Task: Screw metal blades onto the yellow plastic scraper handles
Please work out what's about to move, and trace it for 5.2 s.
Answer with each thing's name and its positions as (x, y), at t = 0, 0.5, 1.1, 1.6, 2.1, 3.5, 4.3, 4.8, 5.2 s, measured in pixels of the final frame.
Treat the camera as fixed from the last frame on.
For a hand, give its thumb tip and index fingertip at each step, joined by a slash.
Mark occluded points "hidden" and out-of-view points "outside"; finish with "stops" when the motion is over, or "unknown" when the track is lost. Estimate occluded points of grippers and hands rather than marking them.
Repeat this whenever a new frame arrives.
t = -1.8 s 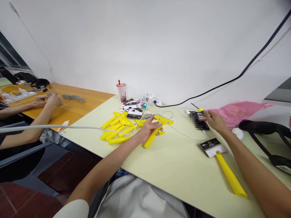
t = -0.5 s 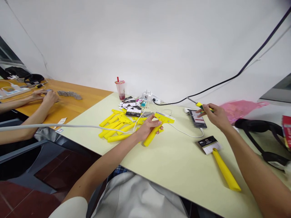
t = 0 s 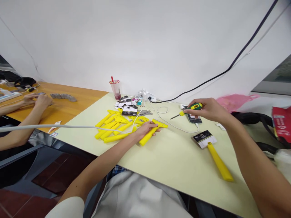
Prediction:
green and yellow screwdriver: (185, 112) (176, 119) (174, 119) (171, 119) stops
right hand: (183, 111)/(190, 111) (173, 117)/(180, 117) (170, 119)/(178, 118) (166, 118)/(172, 115) (164, 118)/(170, 116) (167, 118)/(167, 114) (168, 119)/(166, 113) (169, 115)/(168, 113) (167, 117)/(169, 114)

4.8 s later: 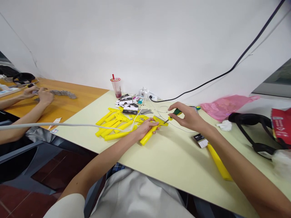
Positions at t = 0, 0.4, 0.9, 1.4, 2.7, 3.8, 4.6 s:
green and yellow screwdriver: (171, 117) (170, 118) (170, 116) (166, 110) (134, 112) (168, 85) (176, 80)
yellow scraper with blade: (152, 130) (152, 131) (151, 128) (147, 117) (123, 82) (151, 52) (169, 71)
black and white packaging card: (130, 110) (130, 110) (130, 110) (130, 110) hidden (168, 95) (165, 95)
left hand: (160, 123)/(155, 121) (160, 123)/(154, 120) (158, 119)/(151, 117) (152, 113)/(147, 112) (130, 81)/(125, 72) (150, 31)/(141, 22) (177, 62)/(171, 54)
right hand: (171, 114)/(170, 112) (168, 116)/(171, 114) (168, 118)/(174, 115) (167, 107)/(181, 120) (138, 113)/(138, 111) (168, 89)/(162, 97) (168, 94)/(172, 91)

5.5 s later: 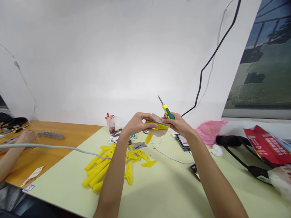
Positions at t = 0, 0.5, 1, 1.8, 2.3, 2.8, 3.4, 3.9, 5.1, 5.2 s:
green and yellow screwdriver: (165, 108) (161, 112) (166, 104) (178, 118) (184, 121) (182, 119) (180, 117) (170, 116) (143, 157) (143, 158)
yellow scraper with blade: (152, 131) (155, 143) (151, 133) (158, 135) (170, 155) (189, 176) (185, 186) stops
black and white packaging card: (158, 125) (154, 137) (152, 120) (156, 120) (171, 141) (178, 162) (174, 165) stops
yellow plastic scraper handle: (100, 185) (100, 185) (100, 185) (100, 185) (100, 185) (100, 185) (117, 181) (122, 183) (125, 150) (124, 151)
left hand: (159, 125)/(157, 124) (157, 131)/(153, 131) (154, 115)/(149, 115) (159, 116)/(155, 112) (171, 139)/(171, 136) (173, 159)/(172, 158) (128, 173)/(126, 164) (132, 173)/(133, 163) (127, 138)/(124, 139) (127, 138)/(124, 139)
right hand: (161, 122)/(166, 118) (158, 123)/(163, 123) (158, 127)/(163, 113) (160, 117)/(167, 113) (170, 118)/(181, 118) unknown

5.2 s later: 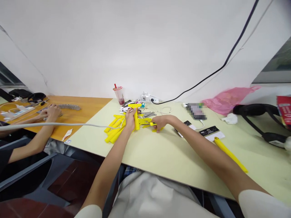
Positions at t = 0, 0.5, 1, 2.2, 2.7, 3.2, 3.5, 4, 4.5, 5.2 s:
green and yellow screwdriver: (152, 124) (159, 106) (163, 99) (155, 105) (157, 100) (149, 108) (150, 106) (159, 91) (154, 97) (154, 97)
yellow plastic scraper handle: (136, 117) (140, 121) (153, 127) (149, 121) (144, 120) (131, 116) (130, 117) (145, 121) (154, 123) (152, 123)
yellow plastic clamp plate: (159, 128) (165, 116) (159, 109) (149, 111) (146, 109) (136, 104) (139, 105) (148, 110) (152, 114) (152, 114)
thin metal blade: hidden hidden hidden hidden hidden hidden hidden (153, 101) (155, 108) (154, 109)
left hand: (137, 107)/(134, 109) (147, 112)/(143, 112) (156, 120)/(155, 119) (150, 112)/(148, 113) (146, 110)/(145, 109) (136, 106)/(135, 106) (138, 107)/(138, 106) (147, 112)/(147, 110) (152, 116)/(152, 113) (152, 115)/(152, 114)
right hand: (158, 134)/(157, 128) (160, 116)/(160, 113) (158, 108)/(162, 106) (151, 112)/(155, 111) (149, 104)/(157, 105) (149, 118)/(150, 113) (150, 115)/(152, 110) (151, 102)/(160, 98) (149, 107)/(154, 104) (149, 107)/(153, 104)

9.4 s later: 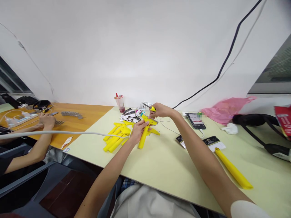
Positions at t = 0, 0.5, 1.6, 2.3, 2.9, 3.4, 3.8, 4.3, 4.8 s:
green and yellow screwdriver: (153, 109) (152, 108) (154, 110) (154, 122) (152, 123) (153, 123) (154, 122) (158, 118) (158, 116)
yellow plastic scraper handle: (145, 133) (145, 133) (140, 128) (140, 129) (140, 130) (140, 130) (141, 131) (144, 135) (145, 137)
yellow plastic clamp plate: (150, 121) (150, 121) (141, 117) (140, 118) (141, 118) (141, 118) (142, 119) (150, 124) (154, 129)
left hand: (150, 122)/(149, 121) (150, 122)/(150, 121) (142, 118)/(141, 118) (141, 119)/(140, 119) (142, 119)/(141, 121) (143, 119)/(141, 121) (144, 120)/(141, 121) (151, 125)/(148, 126) (154, 129)/(153, 128)
right hand: (149, 119)/(154, 113) (148, 118)/(154, 114) (147, 117)/(157, 114) (153, 124)/(155, 121) (153, 126)/(153, 123) (153, 127)/(154, 124) (155, 124)/(155, 121) (159, 117)/(160, 115) (159, 116)/(160, 114)

